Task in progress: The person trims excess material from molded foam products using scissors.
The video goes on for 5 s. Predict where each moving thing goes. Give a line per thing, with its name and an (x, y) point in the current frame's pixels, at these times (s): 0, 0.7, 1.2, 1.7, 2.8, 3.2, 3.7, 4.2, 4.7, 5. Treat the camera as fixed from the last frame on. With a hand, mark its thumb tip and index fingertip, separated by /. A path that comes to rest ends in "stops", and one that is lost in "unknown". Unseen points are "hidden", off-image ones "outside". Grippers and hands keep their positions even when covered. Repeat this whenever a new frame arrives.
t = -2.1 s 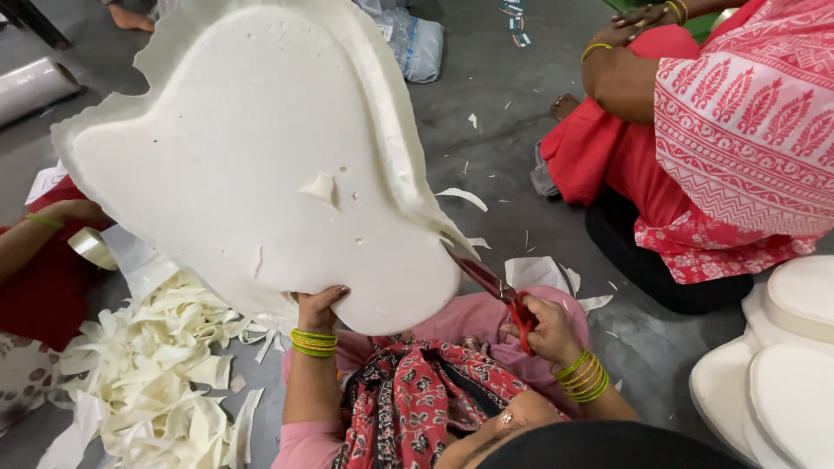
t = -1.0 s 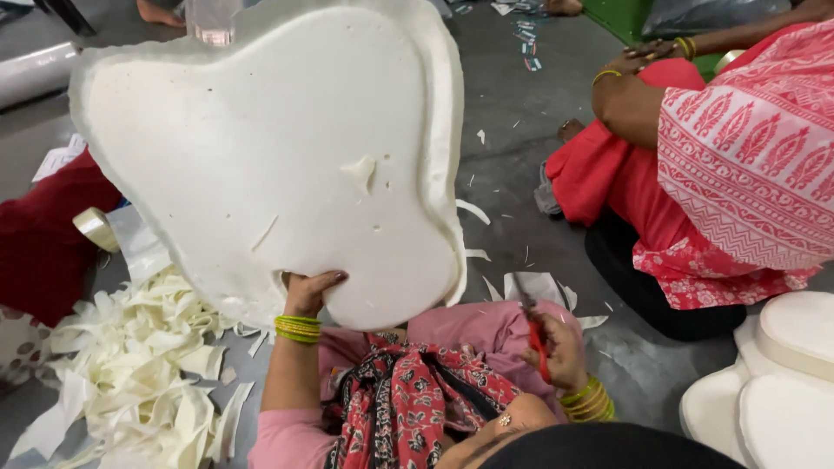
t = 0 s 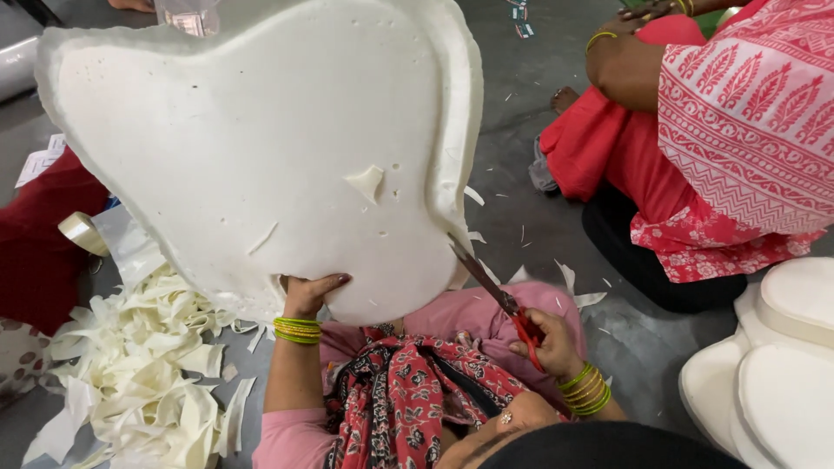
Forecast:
large white molded foam cushion: (276, 150) (295, 161) (308, 165) (319, 164) (335, 166) (354, 175) (345, 172) (336, 175) (248, 186) (218, 185)
red-handled scissors: (507, 304) (498, 295) (497, 294) (496, 298) (494, 297) (496, 296) (505, 289) (584, 254) (547, 219) (520, 216)
left hand: (345, 281)/(333, 254) (345, 288)/(336, 258) (344, 289)/(336, 262) (350, 291)/(340, 253) (357, 298)/(347, 261) (362, 296)/(356, 257) (369, 284)/(364, 263) (344, 277)/(340, 259) (301, 302)/(292, 299) (280, 321)/(281, 308)
right hand: (508, 348)/(519, 329) (492, 334)/(507, 306) (490, 333)/(509, 308) (483, 330)/(502, 308) (481, 329)/(503, 315) (488, 322)/(507, 314) (507, 327)/(509, 316) (562, 295)/(569, 293) (543, 267)/(557, 230) (520, 264)/(533, 222)

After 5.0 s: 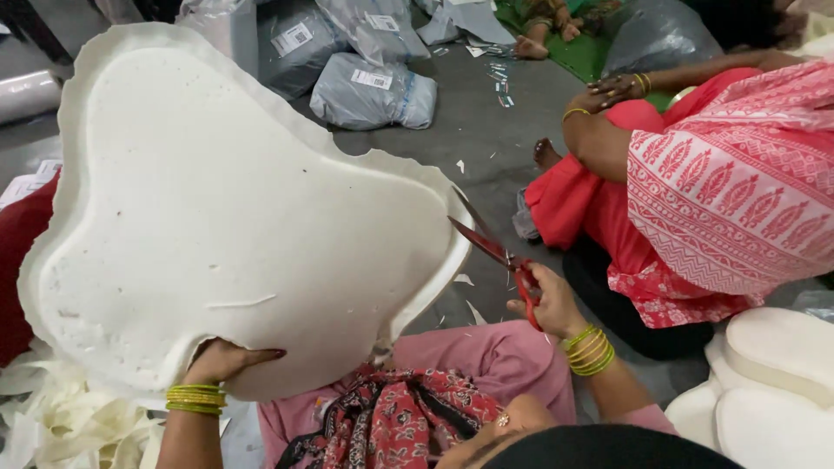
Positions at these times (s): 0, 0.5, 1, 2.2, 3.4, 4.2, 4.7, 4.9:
large white molded foam cushion: (222, 221) (241, 227) (238, 217) (268, 219) (292, 226) stops
red-handled scissors: (508, 261) (509, 264) (514, 282) (522, 295) (528, 284) (520, 281) stops
left hand: (269, 358)/(270, 346) (277, 358)/(277, 345) (269, 354)/(272, 346) (272, 352)/(266, 329) (284, 352)/(258, 349) (297, 354)/(283, 342) (297, 357)/(276, 355) (302, 358)/(284, 352)
right hand: (508, 307)/(521, 267) (511, 315)/(519, 267) (514, 330)/(519, 292) (526, 336)/(534, 313) (542, 337)/(539, 298) (529, 332)/(530, 297) (523, 325)/(528, 298) (520, 329)/(523, 295)

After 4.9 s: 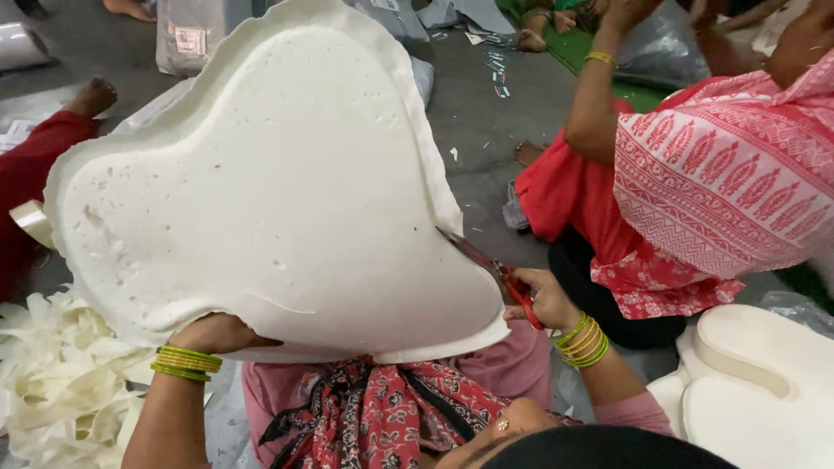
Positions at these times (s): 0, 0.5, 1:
large white molded foam cushion: (274, 202) (264, 200) (238, 189)
left hand: (275, 341)/(255, 334) (276, 341)/(271, 328) (269, 324)/(270, 307)
right hand: (502, 319)/(506, 285) (489, 310)/(494, 290) (512, 296)/(500, 282)

